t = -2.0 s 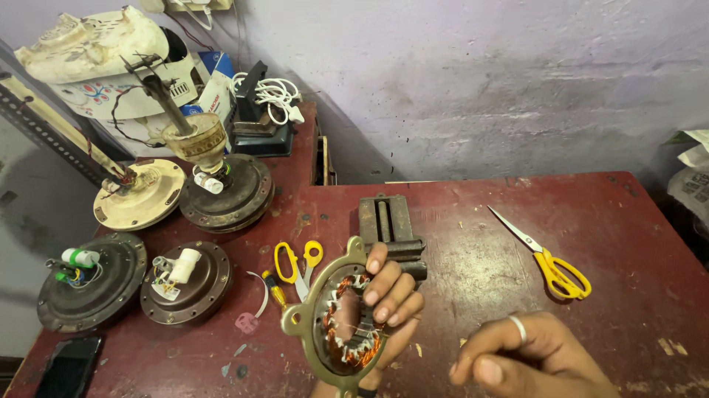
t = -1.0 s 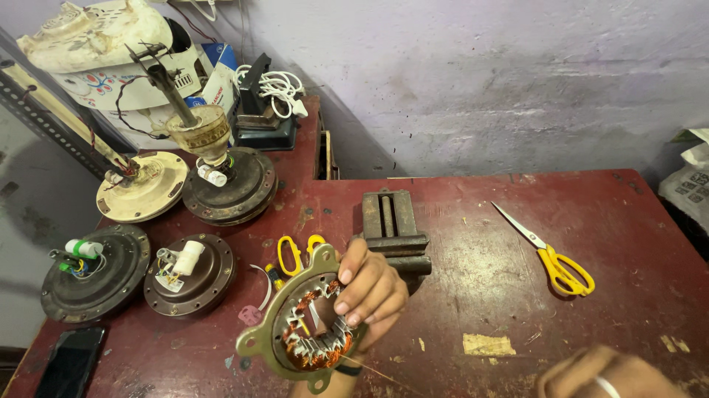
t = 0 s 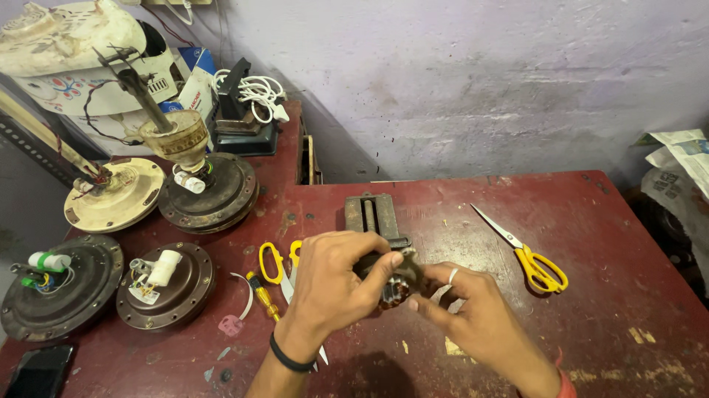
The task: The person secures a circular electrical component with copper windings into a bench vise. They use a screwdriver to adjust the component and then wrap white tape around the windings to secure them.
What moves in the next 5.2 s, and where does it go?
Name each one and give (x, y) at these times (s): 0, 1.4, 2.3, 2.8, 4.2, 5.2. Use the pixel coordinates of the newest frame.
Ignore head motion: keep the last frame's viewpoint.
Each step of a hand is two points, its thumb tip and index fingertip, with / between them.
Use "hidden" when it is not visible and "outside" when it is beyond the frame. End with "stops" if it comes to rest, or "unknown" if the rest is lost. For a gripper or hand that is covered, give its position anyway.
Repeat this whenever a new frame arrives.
round motor stator with copper windings: (393, 282) (382, 303) (397, 302) (391, 295) (369, 282) (388, 285)
left hand: (401, 254)/(386, 253) (369, 340)/(413, 225) (385, 351)/(442, 234) (372, 326)/(431, 228) (331, 270)/(398, 213) (367, 280)/(413, 221)
right hand: (414, 303)/(411, 275) (445, 314)/(449, 291) (435, 362)/(430, 344) (433, 359)/(431, 344) (450, 284)/(447, 238) (416, 322)/(399, 235)

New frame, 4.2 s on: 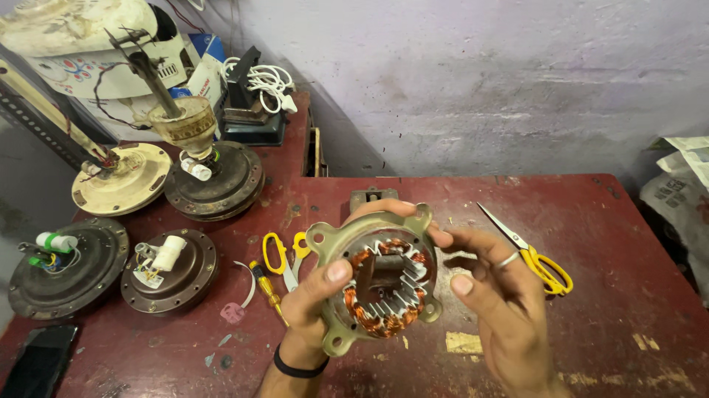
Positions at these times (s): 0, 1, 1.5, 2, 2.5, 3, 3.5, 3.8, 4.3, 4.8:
round motor stator with copper windings: (377, 279) (394, 283) (381, 269) (337, 263) (362, 249) (379, 227) (381, 229) (382, 226) (381, 228) (388, 227)
left hand: (340, 264)/(407, 210) (375, 276)/(422, 219) (358, 247)/(402, 214) (339, 236)/(331, 218) (331, 238)/(329, 221) (362, 267)/(342, 212) (368, 260)/(360, 244) (377, 261)/(378, 249) (380, 264)/(375, 256) (377, 254)/(357, 205)
right hand: (456, 285)/(454, 238) (420, 321)/(406, 233) (400, 295)/(384, 253) (377, 332)/(394, 277) (400, 274)/(394, 268) (415, 252)/(416, 252) (414, 254)/(418, 254) (414, 253)/(418, 252) (413, 256)/(416, 257) (420, 254)/(424, 252)

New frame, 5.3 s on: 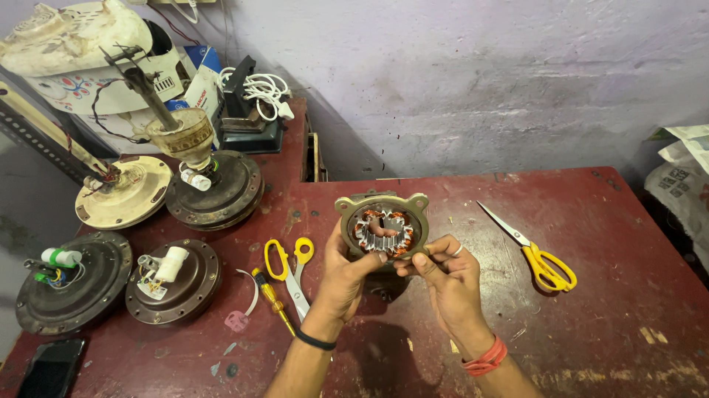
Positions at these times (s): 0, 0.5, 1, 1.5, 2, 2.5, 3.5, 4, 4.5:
round motor stator with copper windings: (383, 228) (381, 233) (388, 220) (422, 209) (465, 199) (377, 234) (385, 239) (393, 237) (390, 232)
left hand: (384, 256)/(373, 216) (385, 264)/(376, 235) (387, 271)/(365, 216) (432, 304)/(423, 265) outside/(265, 378) (349, 248)/(350, 223) (371, 230)/(374, 210) (375, 210)/(392, 214) (369, 207)/(386, 208)
right hand: (419, 254)/(423, 251) (418, 256)/(421, 254) (429, 245)/(432, 241) (461, 244)/(461, 234) (486, 235)/(492, 231) (416, 248)/(421, 246) (414, 253)/(413, 245) (422, 285)/(416, 288) (387, 296)/(380, 297)

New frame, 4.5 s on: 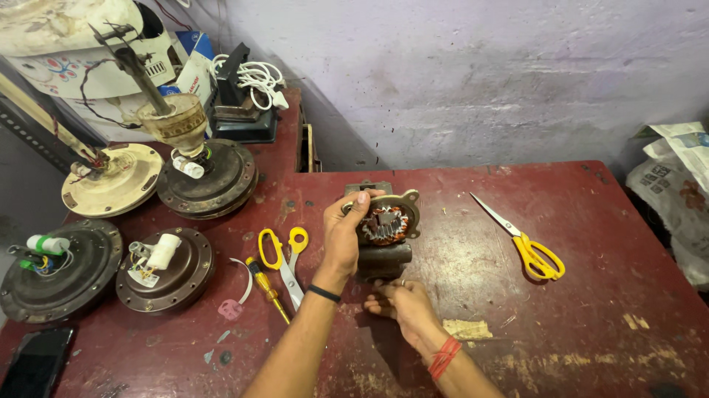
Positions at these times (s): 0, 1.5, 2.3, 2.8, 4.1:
round motor stator with copper windings: (387, 219) (378, 199) (379, 202) (351, 191) (382, 201)
dark metal bench vise: (379, 245) (377, 229) stops
left hand: (366, 194)/(383, 196) (358, 176)/(372, 171) (369, 186)/(372, 178) (320, 176)/(332, 171) (372, 192)/(374, 183)
right hand: (383, 285)/(376, 286) (374, 264)/(372, 269) (380, 263)/(373, 267) (397, 233)/(399, 230) (414, 201)/(413, 193)

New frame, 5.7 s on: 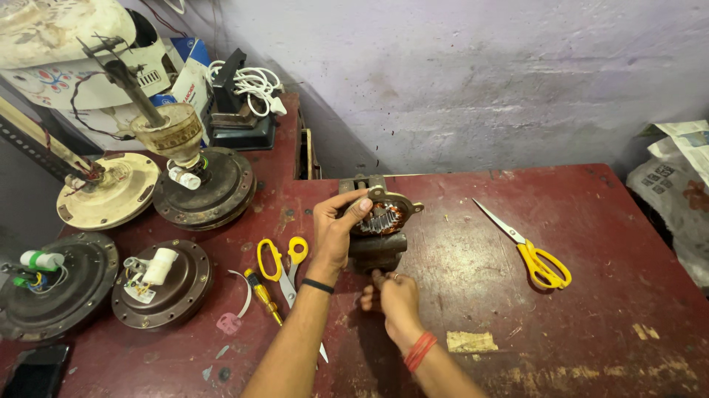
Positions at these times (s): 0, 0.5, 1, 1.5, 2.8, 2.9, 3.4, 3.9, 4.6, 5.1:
yellow and black screwdriver: (267, 304) (267, 304) (267, 304) (267, 304) (267, 304) (267, 304) (267, 304) (267, 304) (267, 304) (250, 319)
right hand: (376, 274)/(372, 276) (381, 275)/(375, 273) (382, 277)/(373, 278) (384, 279)/(375, 279) (381, 277)/(373, 277) (380, 278)/(372, 277) (383, 277)/(373, 278) (378, 275)/(372, 279) (265, 347)/(260, 339) (277, 333)/(279, 322)

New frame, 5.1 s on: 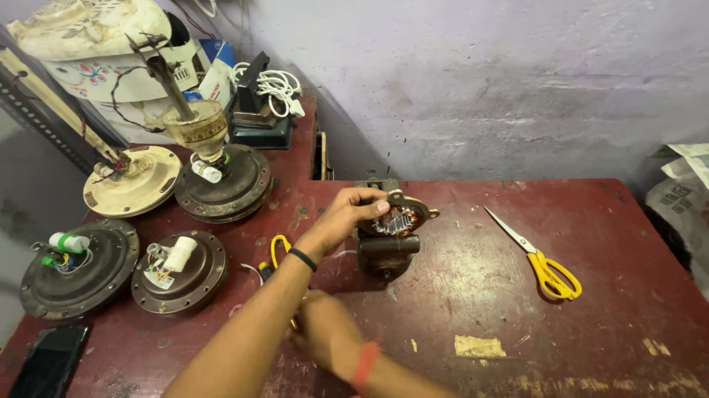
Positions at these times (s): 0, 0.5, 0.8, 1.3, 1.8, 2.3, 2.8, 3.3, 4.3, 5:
yellow and black screwdriver: (280, 298) (269, 303) (316, 372) (541, 272) (434, 288) (489, 275) (474, 256) (418, 257) (445, 270) (477, 287)
curved white strip: (257, 274) (247, 298) (221, 333) stops
left hand: (386, 204)/(394, 202) (388, 208)/(385, 190) (380, 212)/(377, 200) (391, 208)/(385, 191) (404, 246)/(366, 182) (405, 258)/(373, 176) (398, 248)/(368, 178) (385, 243)/(375, 179) stops
right hand: (291, 325)/(293, 315) (268, 327)/(265, 319) (350, 374)/(345, 375) (543, 270)/(537, 269) (409, 301)/(400, 296) (468, 277)/(451, 280) (454, 258)/(462, 253) (406, 262)/(411, 257) (459, 269)/(459, 270) (413, 280)/(424, 281)

